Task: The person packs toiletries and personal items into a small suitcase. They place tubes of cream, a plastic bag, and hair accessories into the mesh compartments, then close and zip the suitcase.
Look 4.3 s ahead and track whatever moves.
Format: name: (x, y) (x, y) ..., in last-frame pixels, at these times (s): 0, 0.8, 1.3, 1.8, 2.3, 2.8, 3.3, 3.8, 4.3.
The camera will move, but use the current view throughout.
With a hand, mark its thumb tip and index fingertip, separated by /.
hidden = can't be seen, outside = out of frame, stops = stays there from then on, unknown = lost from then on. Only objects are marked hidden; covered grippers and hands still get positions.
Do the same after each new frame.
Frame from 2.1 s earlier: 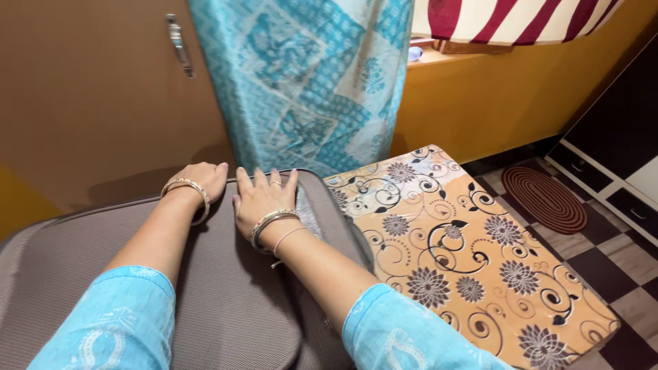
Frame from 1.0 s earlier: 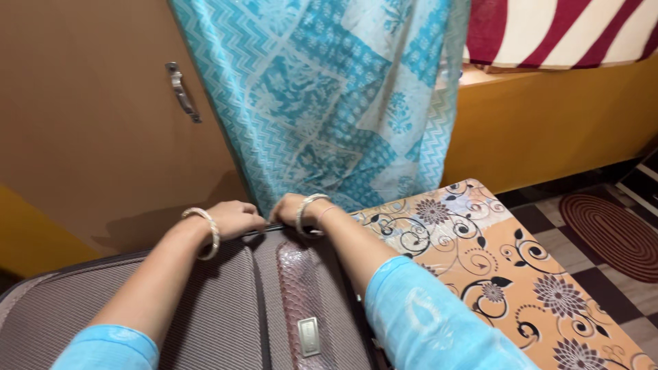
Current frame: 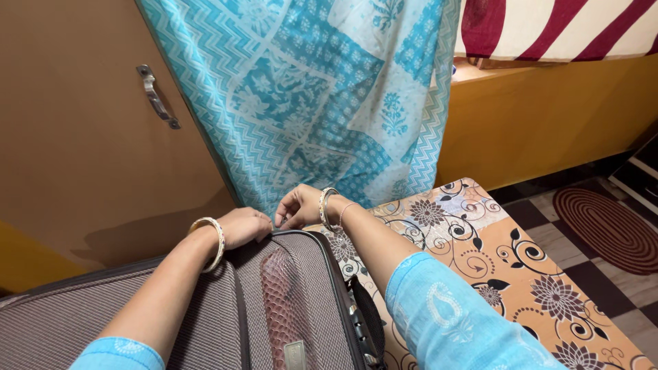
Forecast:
grey-brown fabric suitcase: (159, 358) (167, 352) (174, 348) (175, 350) (176, 348) (190, 352) (185, 367) outside outside
left hand: (265, 230)/(259, 241) (258, 218)/(262, 228) (274, 218)/(268, 224) (294, 213)/(278, 229) (295, 215)/(285, 231) (312, 226)/(306, 224) (312, 228)/(307, 228) (323, 252)/(319, 247) (327, 273)/(330, 263)
right hand: (283, 230)/(280, 227) (287, 230)/(275, 230) (287, 228)/(278, 222) (310, 225)/(299, 224) (324, 230)/(315, 227) (323, 229)/(315, 227) (339, 250)/(335, 249) (350, 269)/(340, 265) (360, 293)/(350, 292)

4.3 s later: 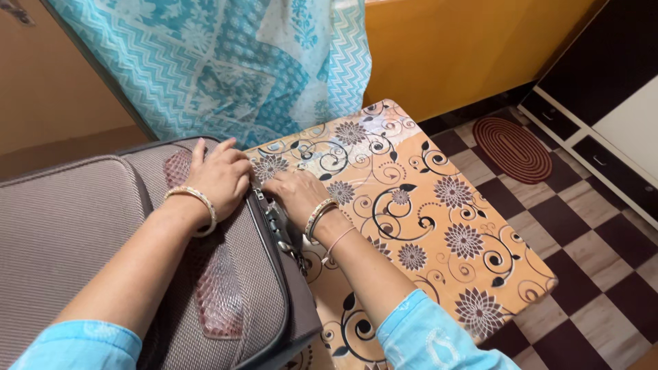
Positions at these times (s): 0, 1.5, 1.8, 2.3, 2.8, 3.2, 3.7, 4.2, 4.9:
grey-brown fabric suitcase: (77, 283) (87, 290) (93, 288) (77, 304) (67, 321) (59, 322) (53, 329) (53, 322) (19, 343)
left hand: (245, 176)/(250, 170) (285, 280)/(274, 225) (288, 335)/(284, 230) (280, 343)/(285, 261) outside/(282, 270) outside/(289, 276) (271, 352)/(289, 281) (277, 345)/(292, 299) outside/(277, 302)
right hand: (278, 192)/(269, 192) (298, 243)/(285, 235) (303, 249)/(292, 242) (306, 275)/(297, 268) (311, 285)/(299, 275) (313, 305)/(300, 292) (310, 320)/(298, 311) (304, 321)/(303, 314) (301, 340)/(303, 332)

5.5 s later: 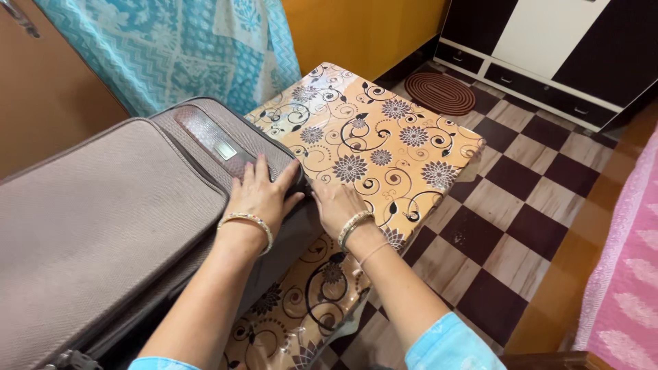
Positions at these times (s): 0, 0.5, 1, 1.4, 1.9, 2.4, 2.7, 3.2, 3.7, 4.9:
grey-brown fabric suitcase: (123, 221) (144, 221) (148, 222) (133, 218) (136, 232) (124, 231) (120, 235) (113, 249) (112, 250) (74, 282)
left hand: (300, 196)/(295, 158) (293, 199)/(286, 166) (293, 197)/(287, 165) (285, 207)/(280, 168) (267, 230)/(263, 193) (228, 262)/(219, 230) (200, 288)/(180, 248) (137, 350)/(99, 316) outside outside
right hand: (315, 191)/(317, 187) (318, 191)/(311, 189) (309, 209)/(309, 206) (305, 207)/(312, 211) (278, 236)/(288, 239) (256, 258)/(268, 261) (232, 281)/(246, 285) (173, 338)/(194, 339) outside outside

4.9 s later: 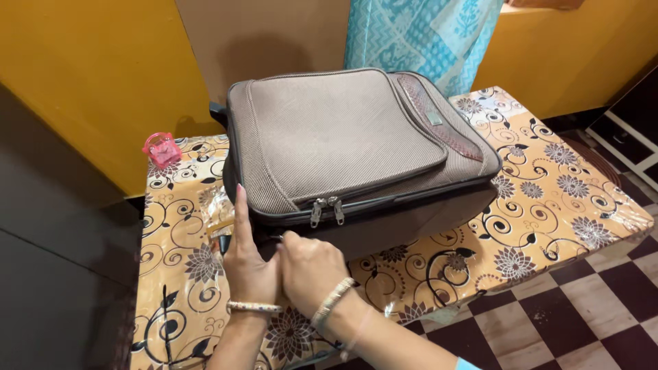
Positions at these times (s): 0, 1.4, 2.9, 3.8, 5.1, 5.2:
grey-brown fabric suitcase: (350, 149) (346, 141) (350, 143) (352, 144) (356, 126) (356, 128)
left hand: (285, 239)/(230, 187) (267, 227)/(252, 231) (253, 229)/(242, 230) (285, 240)/(278, 237) (232, 186)/(225, 186) (230, 178)/(223, 177)
right hand: (281, 244)/(292, 254) (299, 215)/(278, 198) (275, 223)/(265, 198) (273, 220)/(265, 195) (258, 204)/(244, 171) (256, 208)/(242, 175)

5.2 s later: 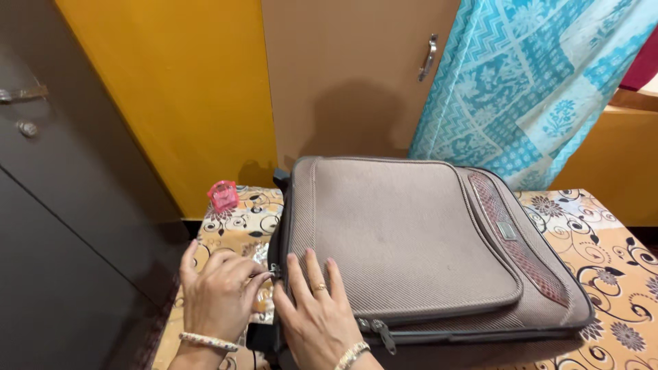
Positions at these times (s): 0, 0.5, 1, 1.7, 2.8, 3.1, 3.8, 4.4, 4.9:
grey-brown fabric suitcase: (413, 249) (406, 250) (403, 259) (399, 259) (401, 255) (405, 271) (439, 286) (415, 267) (412, 258)
left hand: (265, 274)/(259, 271) (265, 244)/(259, 239) (271, 218)/(267, 213) (275, 199)/(269, 198) (285, 252)/(290, 240) outside/(346, 289) outside/(388, 284) (446, 364)/(434, 284) (507, 353)/(535, 289)
right hand: (283, 318)/(277, 277) (274, 295)/(282, 240) (279, 286)/(282, 232) (270, 274)/(281, 219) (266, 320)/(283, 261) outside/(349, 293) (424, 368)/(432, 325) (484, 326)/(498, 284) (530, 282)/(552, 262)

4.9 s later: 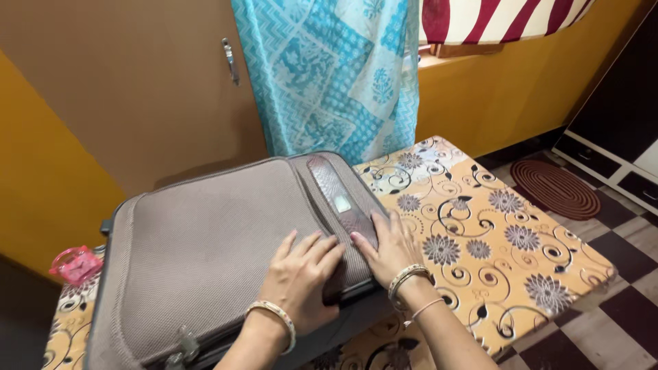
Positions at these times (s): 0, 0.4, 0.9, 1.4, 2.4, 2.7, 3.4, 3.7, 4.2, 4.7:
grey-brown fabric suitcase: (242, 259) (254, 255) (256, 251) (260, 247) (253, 260) (252, 262) (243, 260) (246, 260) (240, 259) (240, 259)
left hand: (333, 311)/(341, 248) (396, 279)/(386, 215) (314, 151)/(290, 162) (274, 165)/(268, 178) (210, 233)/(183, 206) (213, 247)/(180, 219) (216, 275)/(206, 237) (221, 274)/(208, 231) (236, 262)/(211, 223) (241, 257)/(202, 214)
right hand: (358, 239)/(378, 215) (356, 200)/(350, 188) (319, 159)/(311, 161) (279, 172)/(277, 178) (224, 241)/(220, 207) (221, 255)/(217, 220) (226, 276)/(214, 241) (236, 274)/(218, 231) (245, 259)/(229, 217) unknown

